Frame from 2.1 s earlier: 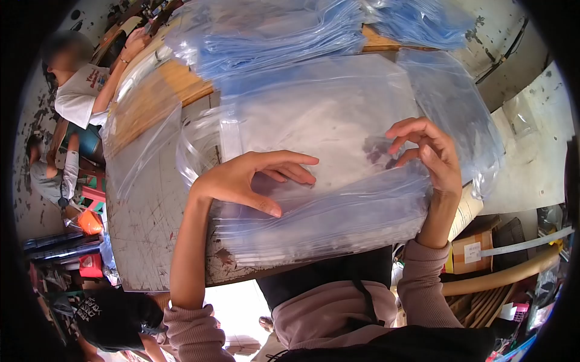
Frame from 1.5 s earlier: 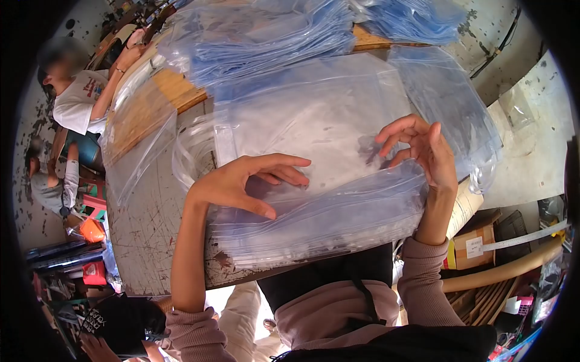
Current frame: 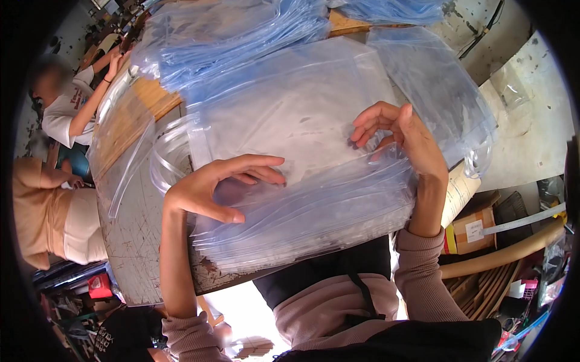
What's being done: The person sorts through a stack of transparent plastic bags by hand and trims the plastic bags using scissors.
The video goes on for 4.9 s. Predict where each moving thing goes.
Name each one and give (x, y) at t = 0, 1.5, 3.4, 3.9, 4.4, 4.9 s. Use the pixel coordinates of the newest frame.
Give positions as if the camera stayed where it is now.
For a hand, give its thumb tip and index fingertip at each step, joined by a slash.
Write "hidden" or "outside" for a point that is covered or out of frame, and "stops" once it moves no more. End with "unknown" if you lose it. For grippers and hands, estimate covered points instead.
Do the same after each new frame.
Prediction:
stack of clear plastic bags with handles: (297, 154) (279, 167) (288, 166) stops
right hand: (413, 100)/(361, 129) (401, 97)/(361, 124) (379, 97)/(366, 116) unknown

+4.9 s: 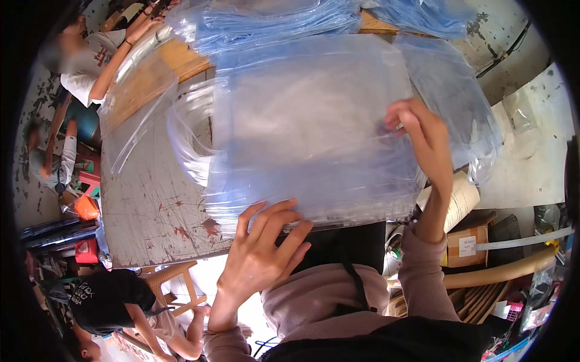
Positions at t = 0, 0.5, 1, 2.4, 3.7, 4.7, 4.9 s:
stack of clear plastic bags with handles: (310, 136) (317, 131) (311, 98) (319, 97) (335, 109) (321, 110) (320, 109)
left hand: (302, 245)/(304, 228) (288, 221)/(305, 212) (260, 169)/(280, 116) (256, 152)/(278, 119) (253, 149)/(268, 121) (255, 129)/(272, 118) (255, 129)/(273, 115)
right hand: (399, 114)/(392, 114) (395, 203)/(385, 161) (390, 144)/(384, 121) (348, 172)/(345, 162) (348, 190)/(344, 188) (351, 191)/(350, 188) (351, 192)/(349, 185)

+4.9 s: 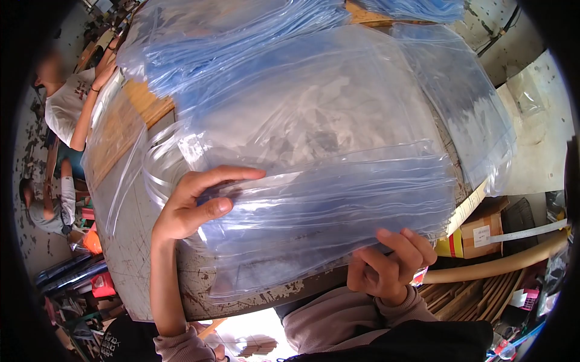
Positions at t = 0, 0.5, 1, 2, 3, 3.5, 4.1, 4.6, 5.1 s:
stack of clear plastic bags with handles: (313, 158) (312, 159) (310, 159) (304, 166) (302, 165) (315, 159) (309, 162) (289, 174) (304, 178)
left hand: (233, 207)/(254, 173) (233, 206)/(256, 173) (232, 207)/(255, 174) (210, 210)/(255, 177) (202, 221)/(255, 178) (205, 216)/(253, 179) (198, 218)/(252, 174) (188, 218)/(254, 166) (258, 320)/(270, 221)
right hand: (360, 253)/(358, 249) (351, 259)/(376, 222) (355, 252)/(371, 240) (358, 258)/(376, 223) (350, 264)/(365, 227) (351, 262)/(359, 233) (344, 267)/(369, 213) (342, 261)/(364, 231) (363, 256)/(368, 237)

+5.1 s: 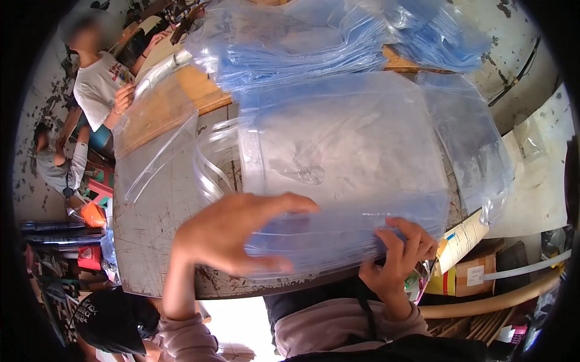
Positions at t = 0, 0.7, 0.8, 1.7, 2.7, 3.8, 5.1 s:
stack of clear plastic bags with handles: (343, 176) (348, 201) (346, 211) (325, 209) (321, 212) (314, 230) (329, 208)
single clear plastic bag: hidden hidden hidden hidden hidden (325, 223) (335, 214)
left hand: (296, 277)/(313, 204) (288, 264)/(300, 242) (282, 265)/(297, 252) (224, 167)/(242, 151) (218, 172)/(243, 147) (238, 189)/(246, 153) (238, 184)/(248, 166)
right hand: (373, 253)/(380, 235) (400, 292)/(398, 289) (379, 323)/(376, 317) (330, 324)/(330, 277) (328, 315)/(335, 274) (415, 225)/(395, 231) (350, 289)/(363, 258)

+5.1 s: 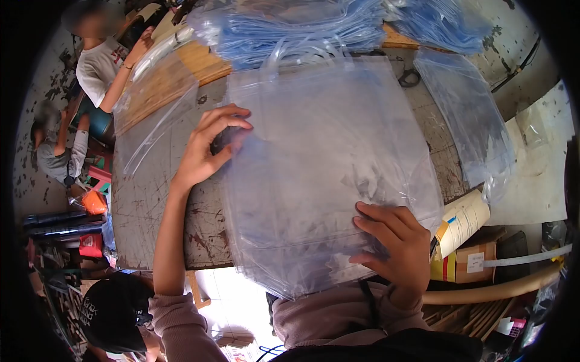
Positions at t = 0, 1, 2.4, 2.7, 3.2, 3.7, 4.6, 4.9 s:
single clear plastic bag: (333, 174) (325, 171) (333, 169) (333, 171) (334, 171) (336, 171) (339, 172) (352, 172)
left hand: (236, 146)/(246, 128) (252, 151)/(250, 129) (302, 210)/(300, 220) (302, 209)/(302, 219) (302, 211)/(304, 222) (304, 219)/(314, 218) (294, 205)/(314, 185) (294, 208)/(312, 192)
right hand: (350, 256)/(364, 221) (390, 212)/(387, 206) (361, 248)/(357, 221) (360, 249)/(357, 222) (360, 249)/(357, 222) (361, 250)/(358, 222) (366, 253)/(361, 222) (419, 142)/(412, 120)

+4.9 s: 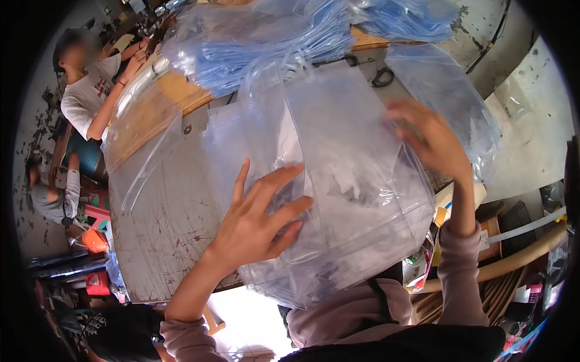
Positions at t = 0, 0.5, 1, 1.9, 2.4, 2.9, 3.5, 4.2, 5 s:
single clear plastic bag: (340, 179) (340, 183) (336, 188) (363, 191) (357, 187) (360, 189) (362, 182) (336, 179) (336, 208)
black-handled scissors: (374, 76) (368, 79) (370, 50) (454, 230) (430, 254) (401, 257) (391, 279) (419, 280) (434, 247)
left hand: (290, 223)/(304, 205) (295, 219)/(300, 205) (295, 223)/(301, 211) (347, 246)/(350, 234) (349, 246)/(350, 229) (344, 245)/(347, 235) (331, 213)/(333, 182) (186, 111)/(180, 108) (308, 110)/(302, 108)
right hand: (400, 139)/(390, 119) (373, 85)/(350, 63) (385, 67)/(365, 50) (447, 234)/(433, 235) (417, 288)/(404, 240) (430, 301)/(406, 258) (400, 315)/(387, 301) (447, 311)/(400, 309) (453, 281)/(406, 274)

